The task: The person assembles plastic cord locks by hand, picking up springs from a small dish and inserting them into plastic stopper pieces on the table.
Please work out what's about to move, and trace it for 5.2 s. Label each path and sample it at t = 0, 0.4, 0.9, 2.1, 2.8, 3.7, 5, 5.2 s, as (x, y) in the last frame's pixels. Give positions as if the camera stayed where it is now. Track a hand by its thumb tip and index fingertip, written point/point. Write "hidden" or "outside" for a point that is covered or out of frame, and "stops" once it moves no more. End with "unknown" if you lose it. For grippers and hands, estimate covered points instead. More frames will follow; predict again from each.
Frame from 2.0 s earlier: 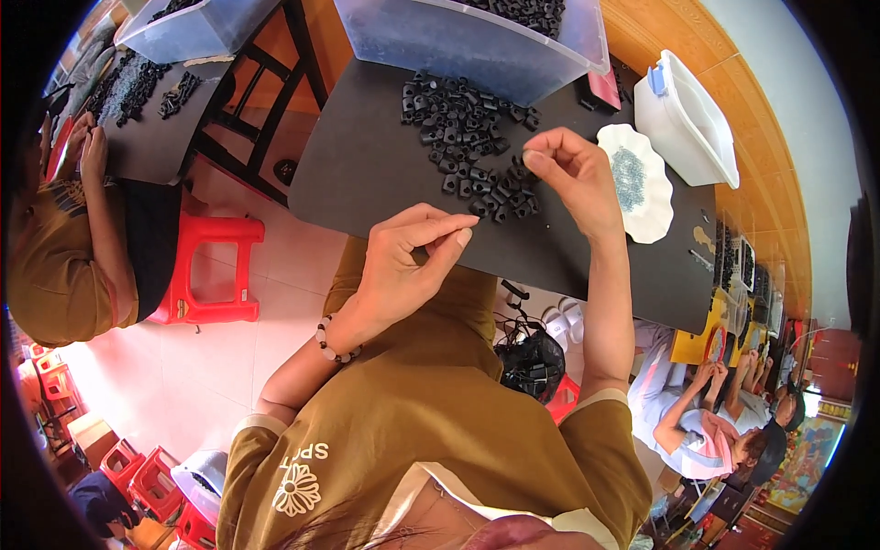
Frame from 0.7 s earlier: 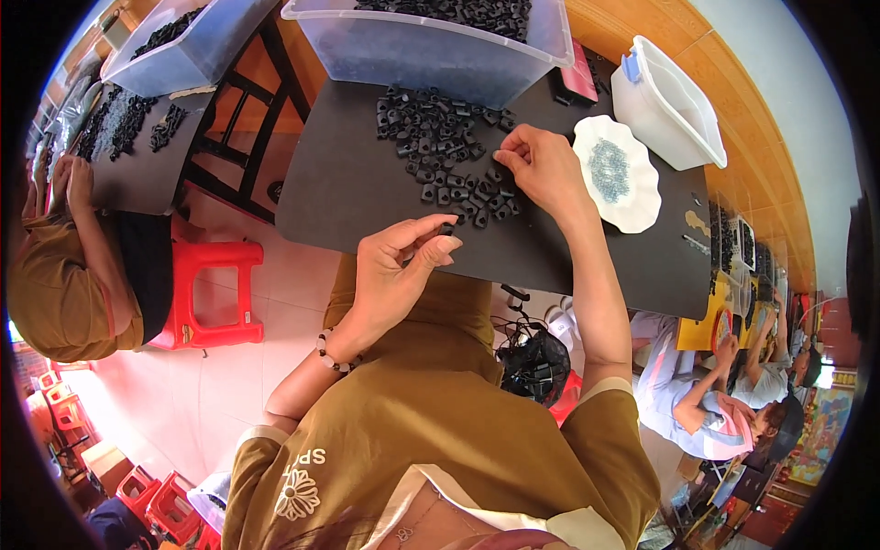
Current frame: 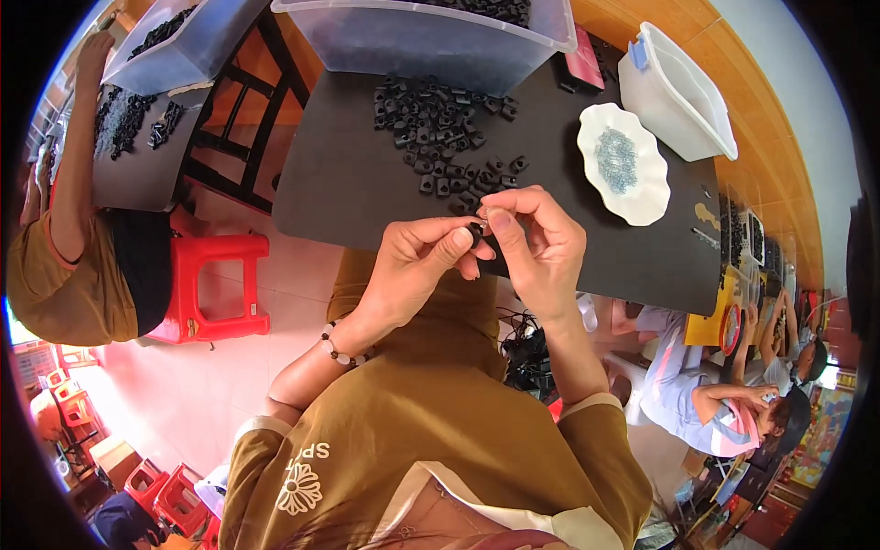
black plastic cord lock plunger: (473, 234) (485, 239) (491, 242) (489, 252) (468, 249) (450, 243) (441, 242) (441, 236)
small metal spring: (483, 223) (492, 230) (492, 231) (491, 248) (471, 247) (452, 241) (443, 241) (445, 234)
black plastic cord lock housing: hidden hidden hidden hidden hidden hidden (467, 139) (485, 156)
left hand: (469, 232)/(488, 222) (480, 237)/(497, 225) (488, 239)/(505, 229) (484, 247)/(501, 255) (466, 256)/(475, 241) (445, 249)/(455, 237) (438, 250)/(448, 235) (438, 244)/(448, 222)
right hand: (493, 213)/(489, 204) (504, 221)/(498, 213) (504, 226)/(500, 218) (497, 261)/(491, 237) (546, 207)/(545, 191) (530, 156)/(529, 147) (472, 137)/(471, 130) (488, 156)/(489, 151)

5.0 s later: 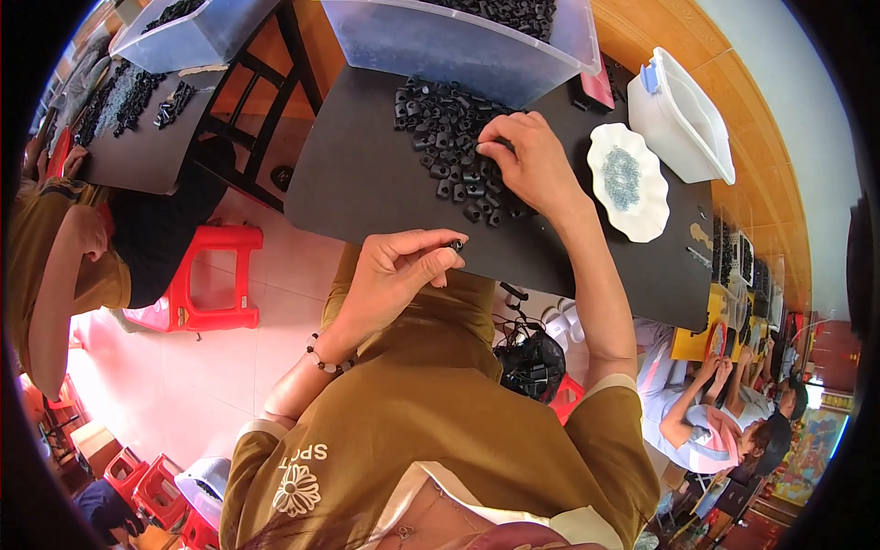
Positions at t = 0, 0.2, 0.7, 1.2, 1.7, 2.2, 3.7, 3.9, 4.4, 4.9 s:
black plastic cord lock plunger: (455, 246) (457, 240) (481, 250) (486, 264) (492, 272) (489, 255) hidden (701, 92) hidden hidden
small metal spring: (458, 245) (461, 238) (486, 250) hidden hidden hidden hidden hidden hidden hidden
black plastic cord lock housing: (483, 147) (504, 166) (503, 254) (498, 264) (497, 270) (497, 253) hidden (701, 92) hidden hidden
left hand: (453, 253)/(461, 240) (454, 248)/(464, 227) (479, 260)/(489, 234) (480, 271)/(489, 248) (463, 273)/(494, 255) (480, 264)/(488, 239) (467, 255)/(484, 237) (476, 260)/(495, 248) (480, 258)/(496, 247) (483, 256)/(496, 239)
right hand: (488, 146)/(488, 138) (507, 166)/(507, 161) (510, 252)/(508, 244) (501, 263)/(505, 264) (495, 271)/(504, 274) (532, 245)/(498, 239) (607, 157)/(602, 164) (707, 97)/(700, 96) (558, 194)/(558, 182) (525, 226)/(525, 210)

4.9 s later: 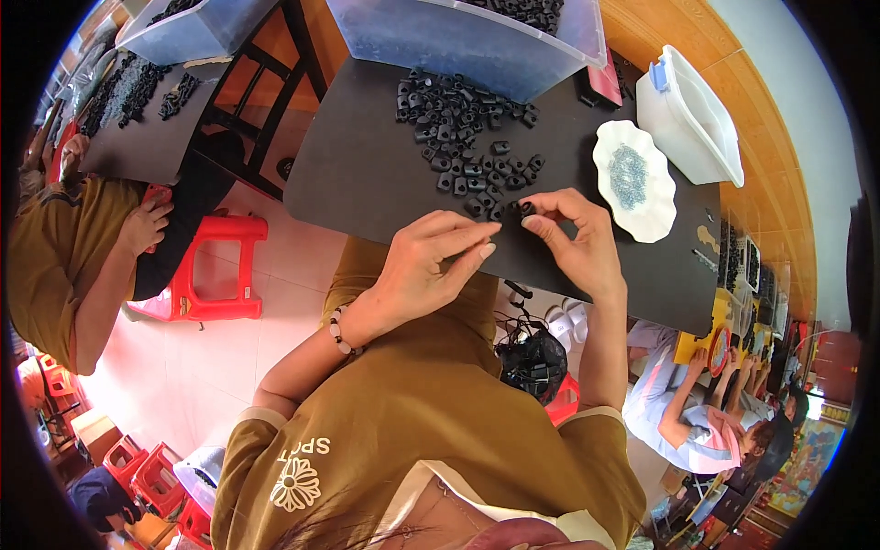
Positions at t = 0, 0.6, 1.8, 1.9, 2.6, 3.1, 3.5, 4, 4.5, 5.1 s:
black plastic cord lock plunger: (527, 210) (457, 220) (423, 199) (422, 200) (427, 200) (429, 199) (435, 203) stops
left hand: (484, 251)/(497, 235) (461, 231)/(466, 201) (432, 213)/(425, 177) (430, 214)/(424, 181) (433, 215)/(431, 187) (435, 215)/(433, 187) (437, 218)/(436, 191) stops
right hand: (528, 222)/(529, 205) (473, 215)/(468, 218) (635, 142)/(637, 145) (628, 142)/(633, 146) (627, 147)/(632, 151) (633, 146)/(636, 150) (622, 149)/(628, 156) (645, 157)/(646, 156) (650, 177)/(650, 169) (651, 173)/(650, 174)

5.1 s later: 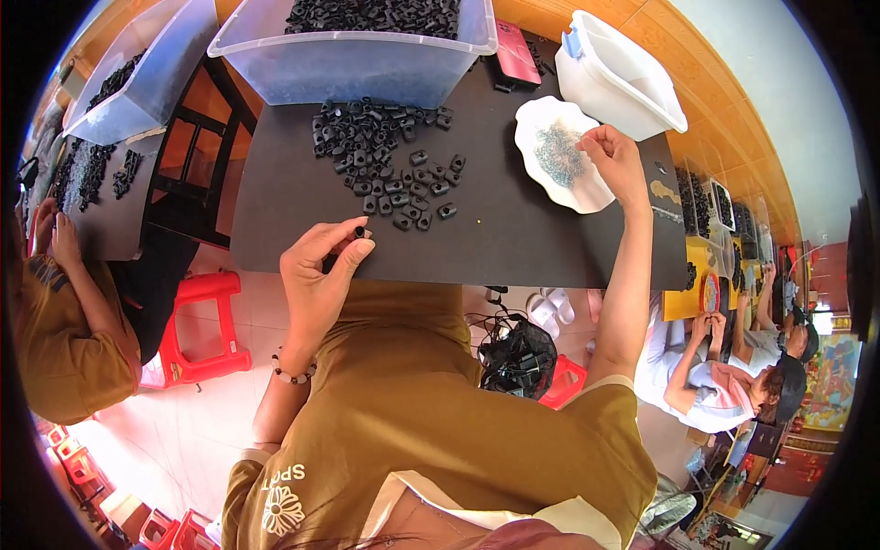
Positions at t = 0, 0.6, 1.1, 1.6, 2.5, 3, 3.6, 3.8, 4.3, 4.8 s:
black plastic cord lock plunger: (359, 232) hidden hidden hidden (518, 186) (466, 231) (434, 237) (423, 235) (406, 253) (370, 240)
small metal spring: hidden (577, 144) (580, 141) (571, 140) (570, 157) (479, 224) (446, 237) (433, 241) (408, 251) (372, 238)
left hand: (369, 243)/(365, 219) (387, 224)/(397, 204) (569, 155)/(571, 134) (559, 146)/(540, 157) (521, 202)/(521, 177) (464, 241)/(465, 219) (432, 238)/(443, 228) (416, 234)/(436, 230) (406, 260)/(419, 246) (369, 248)/(379, 229)
right hand: (584, 142)/(584, 143) (585, 141)/(584, 143) (593, 142)/(589, 141) (580, 145)/(578, 140) (580, 160)/(570, 156) (491, 219)/(488, 213) (456, 238)/(444, 221) (441, 251)/(425, 225) (421, 260)/(410, 242) (413, 134)/(408, 125)

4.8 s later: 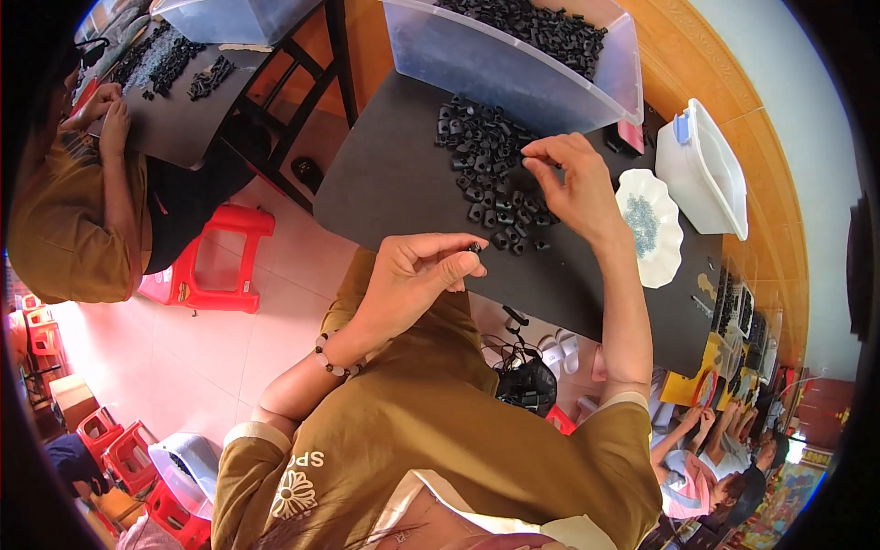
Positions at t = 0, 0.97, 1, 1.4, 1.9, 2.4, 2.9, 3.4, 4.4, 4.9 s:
black plastic cord lock plunger: (474, 249) (474, 231) (475, 231) (490, 219) (496, 229) (496, 232) (495, 235) (496, 240) (497, 245) (490, 237)
black plastic cord lock housing: hidden (537, 153) (540, 152) (542, 188) (518, 221) (511, 229) (508, 232) (508, 237) (507, 245) (500, 237)
left hand: (474, 257)/(483, 240) (472, 241)/(477, 223) (474, 240)/(479, 222) (488, 235)/(493, 209) (500, 250)/(502, 217) (497, 248)/(497, 219) (495, 249)/(494, 222) (495, 254)/(495, 227) (493, 255)/(497, 233) (486, 246)/(491, 227)
right hand: (534, 161)/(532, 151) (540, 158)/(544, 147) (546, 159)/(549, 147) (548, 185)/(538, 176) (527, 219)/(520, 209) (517, 230)/(513, 220) (514, 234)/(513, 220) (511, 237)/(514, 230) (508, 240)/(517, 241) (502, 247)/(503, 228)

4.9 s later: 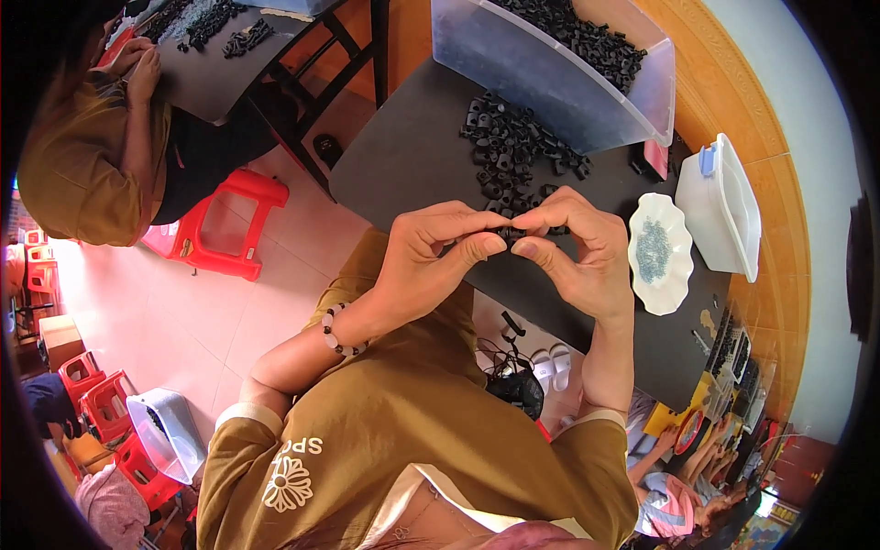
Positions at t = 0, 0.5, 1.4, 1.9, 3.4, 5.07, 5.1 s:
black plastic cord lock plunger: (503, 234) (503, 232) (502, 241) (511, 250) (512, 243) hidden hidden
left hand: (498, 243)/(506, 224) (496, 246)/(502, 219) (496, 254)/(502, 225) (493, 257)/(513, 235) (509, 257)/(521, 228) (495, 252)/(481, 255) (494, 252)/(481, 255)
right hand: (514, 246)/(519, 226) (525, 230)/(522, 219) (518, 242)/(524, 241) (517, 250)/(529, 252) (545, 229)/(491, 234) (701, 192)/(702, 181) (681, 195)/(680, 180)

